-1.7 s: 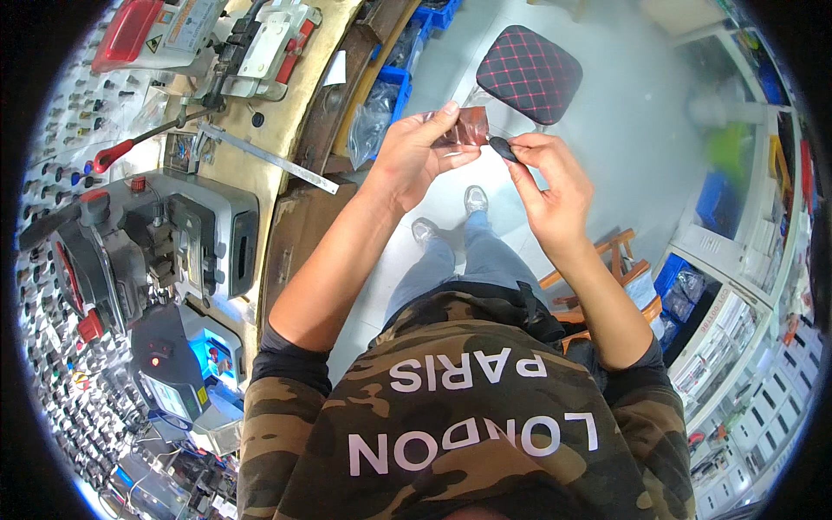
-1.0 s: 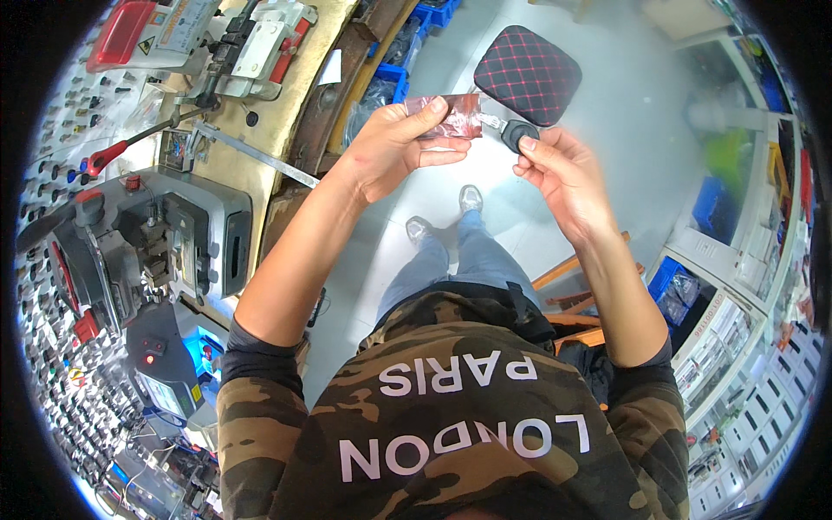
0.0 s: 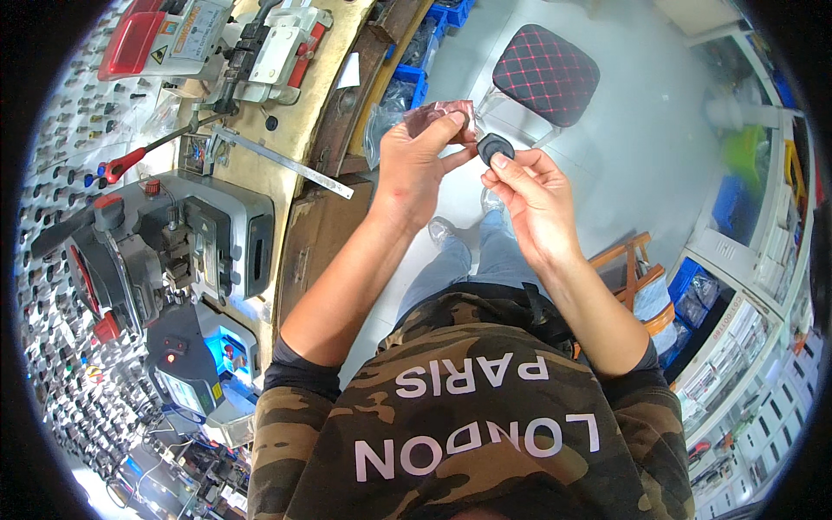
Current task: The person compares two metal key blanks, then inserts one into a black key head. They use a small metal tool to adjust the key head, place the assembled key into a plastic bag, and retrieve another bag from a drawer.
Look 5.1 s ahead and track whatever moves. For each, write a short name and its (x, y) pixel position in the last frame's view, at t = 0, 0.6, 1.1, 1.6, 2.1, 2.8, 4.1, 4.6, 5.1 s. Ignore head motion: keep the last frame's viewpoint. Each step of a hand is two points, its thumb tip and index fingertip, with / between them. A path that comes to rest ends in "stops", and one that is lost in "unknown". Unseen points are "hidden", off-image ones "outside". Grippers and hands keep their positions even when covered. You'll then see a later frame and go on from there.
car key with black head: (490, 143) (484, 133) (437, 101) (367, 84) (373, 55) outside outside (370, 9) outside
small reddish-brown plastic bag: (443, 120) (432, 119) (380, 118) (297, 130) (301, 111) (293, 106) (293, 106) hidden hidden
left hand: (457, 114)/(466, 111) (394, 100)/(435, 99) (365, 119)/(367, 118) (286, 139)/(285, 136) (296, 117)/(295, 115) (339, 61)/(340, 63) outside (364, 10)/(382, 3) outside
right hand: (503, 158)/(510, 159) (502, 144)/(507, 148) (460, 112)/(465, 111) (383, 85)/(386, 84) (386, 53)/(394, 51) outside outside outside outside

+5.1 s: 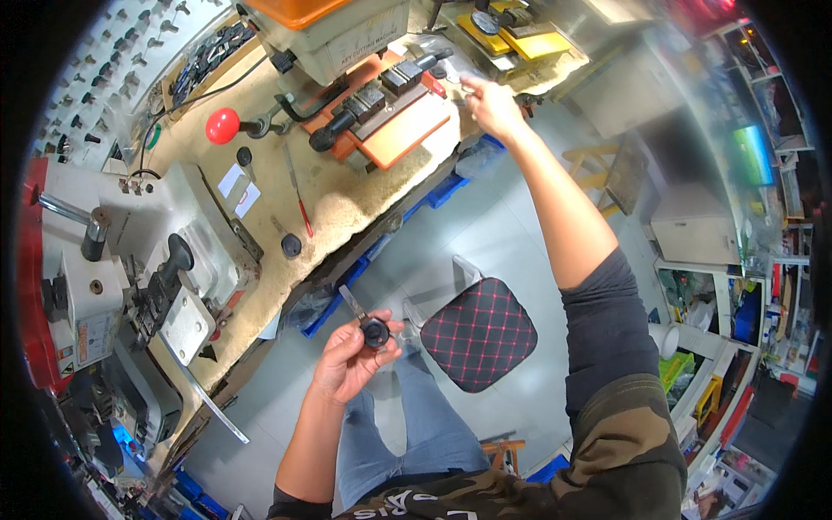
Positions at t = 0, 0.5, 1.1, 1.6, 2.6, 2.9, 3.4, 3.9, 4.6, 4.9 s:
car key with black head: (367, 321) (341, 324) (364, 279) (367, 243) stops
thin metal file with black handle: hidden hidden hidden (488, 222) (375, 260) (377, 260) (377, 261) (373, 256) (380, 263) (380, 262)
left hand: (353, 330)/(383, 313) (330, 335)/(359, 315) (350, 279)/(376, 268) (354, 245)/(379, 234) (346, 244)/(370, 232) stops
right hand: (472, 93)/(466, 80) (437, 63)/(437, 56) (468, 49)/(461, 43) (511, 240)/(495, 215) (373, 260)/(374, 250) (373, 261)/(372, 248) (375, 262)/(373, 249) (371, 253)/(368, 242) (373, 266)/(371, 253) (373, 265)/(373, 252)

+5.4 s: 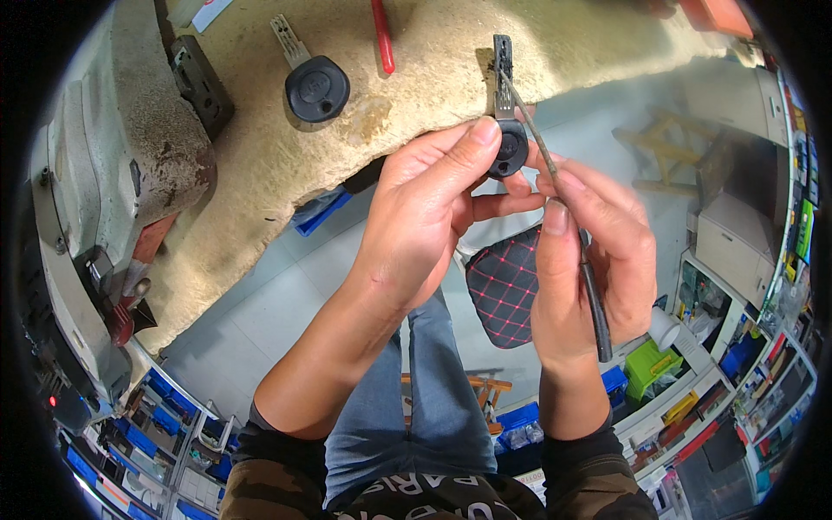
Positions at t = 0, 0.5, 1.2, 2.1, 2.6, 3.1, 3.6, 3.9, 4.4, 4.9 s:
car key with black head: (506, 123) (507, 124) (508, 122) (507, 123) (507, 125) (507, 126) (505, 128) (430, 197) (273, 398) (230, 473)
thin metal file with black handle: (569, 211) (596, 213) (583, 210) (572, 221) (596, 208) (604, 194) (591, 226) (631, 139) outside hidden
left hand: (485, 111)/(530, 123) (487, 110)/(528, 116) (484, 109)/(530, 116) (486, 110)/(533, 146) (483, 110)/(529, 115) (481, 111)/(529, 115) (471, 116)/(523, 115) (385, 196)/(463, 175) (225, 432)/(328, 350) (215, 477)/(238, 464)
right hand: (532, 201)/(565, 177) (575, 204)/(596, 177) (558, 199)/(583, 176) (539, 208)/(572, 187) (577, 192)/(590, 169) (584, 176)/(595, 151) (557, 212)/(588, 190) (596, 91)/(578, 41) (487, 75)/(469, 22) (248, 490)/(254, 477)

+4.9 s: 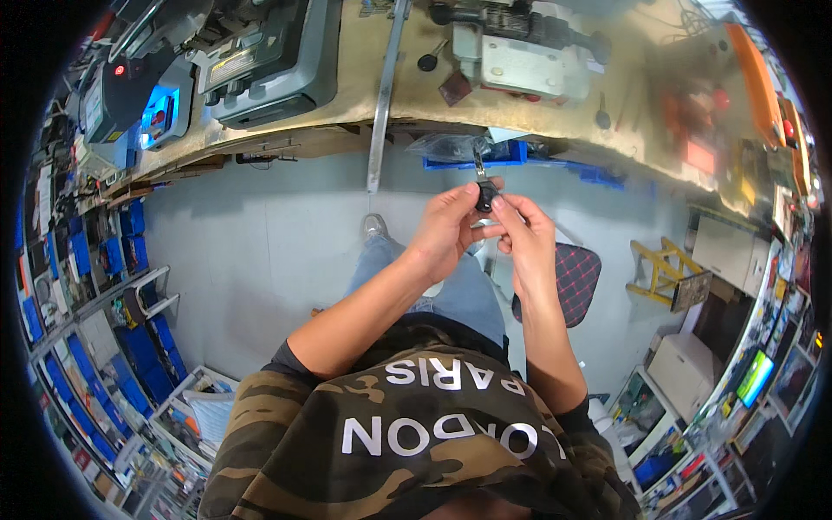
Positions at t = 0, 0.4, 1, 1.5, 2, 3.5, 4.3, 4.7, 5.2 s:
car key with black head: (484, 188) (423, 165) (490, 135) (486, 141) (475, 147) (483, 151) (501, 160) (497, 187) (388, 247)
small reddish-brown plastic bag: (455, 88) (455, 88) (462, 86) (452, 99) (446, 110) (443, 117) (438, 81) (454, 76) hidden
left hand: (477, 181)/(502, 186) (369, 163)/(392, 165) (475, 104)/(453, 71) (457, 115)/(455, 88) (444, 123)/(455, 100) (443, 131)/(454, 107) (447, 100)/(444, 69) (450, 99)/(427, 65) (250, 130)/(267, 128)
right hand: (499, 201)/(496, 203) (432, 175)/(428, 182) (493, 146)/(490, 152) (497, 150)/(492, 157) (486, 154)/(481, 160) (497, 155)/(492, 159) (507, 168)/(502, 167) (504, 200)/(506, 196) (387, 266)/(388, 260)

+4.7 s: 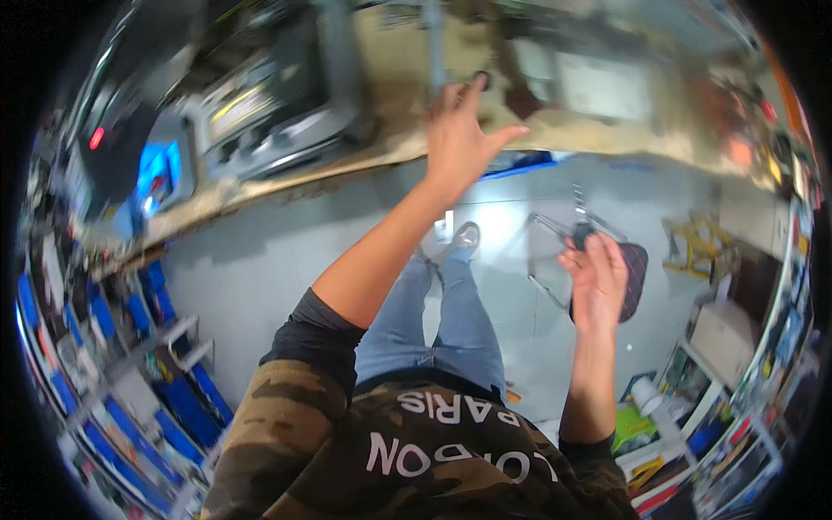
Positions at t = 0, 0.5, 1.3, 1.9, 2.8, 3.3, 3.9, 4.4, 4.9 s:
car key with black head: (582, 225) (487, 313) (398, 357) (420, 355) (395, 367) (378, 365) (392, 352) (412, 351) (421, 357)
wooden drawer: (297, 195) (297, 195) (327, 179) (359, 286) stops
bundle of clear plastic bags: hidden hidden hidden (342, 248) (317, 263) (323, 265) (320, 271) (307, 247) (298, 259)
left hand: (520, 128)/(485, 86) (273, 181)/(292, 176) (295, 196)/(318, 171) (326, 292)/(340, 282) (273, 251)/(278, 247) (317, 272)/(328, 260) (325, 256)/(345, 260) (346, 246)/(363, 242) (355, 256)/(365, 254)
right hand: (593, 241)/(591, 232) (491, 334)/(488, 325) (398, 371)/(400, 364) (424, 372)/(422, 362) (395, 382)/(395, 375) (379, 379)/(378, 371) (393, 364)/(391, 357) (413, 363)/(411, 355) (421, 368)/(419, 361)

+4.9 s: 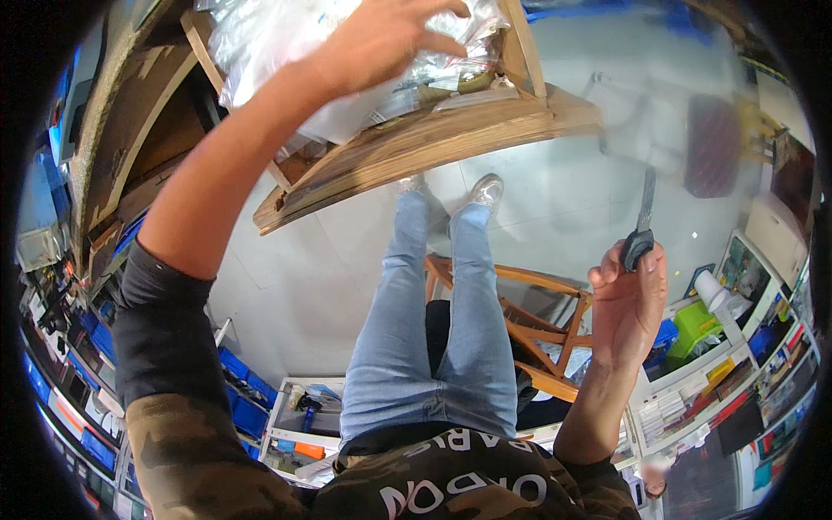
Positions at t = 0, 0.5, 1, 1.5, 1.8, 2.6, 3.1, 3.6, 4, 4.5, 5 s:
car key with black head: (642, 233) (649, 236) (675, 160) (701, 200) (622, 256) (582, 240) (583, 229) (600, 212) (612, 209) (620, 211) (632, 209)
small clear zip bag: hidden (478, 66) (592, 153) (574, 147) (566, 94) (548, 86) (566, 84) (604, 117) (620, 136) (625, 142) (615, 122)
bundle of clear plastic bags: (306, 62) (350, 64) stops
left hand: (436, 52)/(454, 51) (472, 62)/(478, 58) (573, 158)/(572, 145) (592, 104)/(635, 142) (586, 69)/(612, 74) (577, 21)/(582, 41) (617, 31)/(609, 49) (653, 94)/(645, 91) (676, 132)/(657, 126) (674, 154)/(656, 140) (635, 204)/(621, 187)
right hand: (653, 256)/(635, 244) (656, 262)/(644, 248) (688, 208)/(668, 182) (711, 245)/(685, 211) (638, 293)/(624, 257) (604, 274)/(590, 245) (606, 263)/(592, 237) (625, 249)/(603, 225) (635, 247)/(617, 227) (640, 244)/(625, 222) (653, 244)/(635, 224)

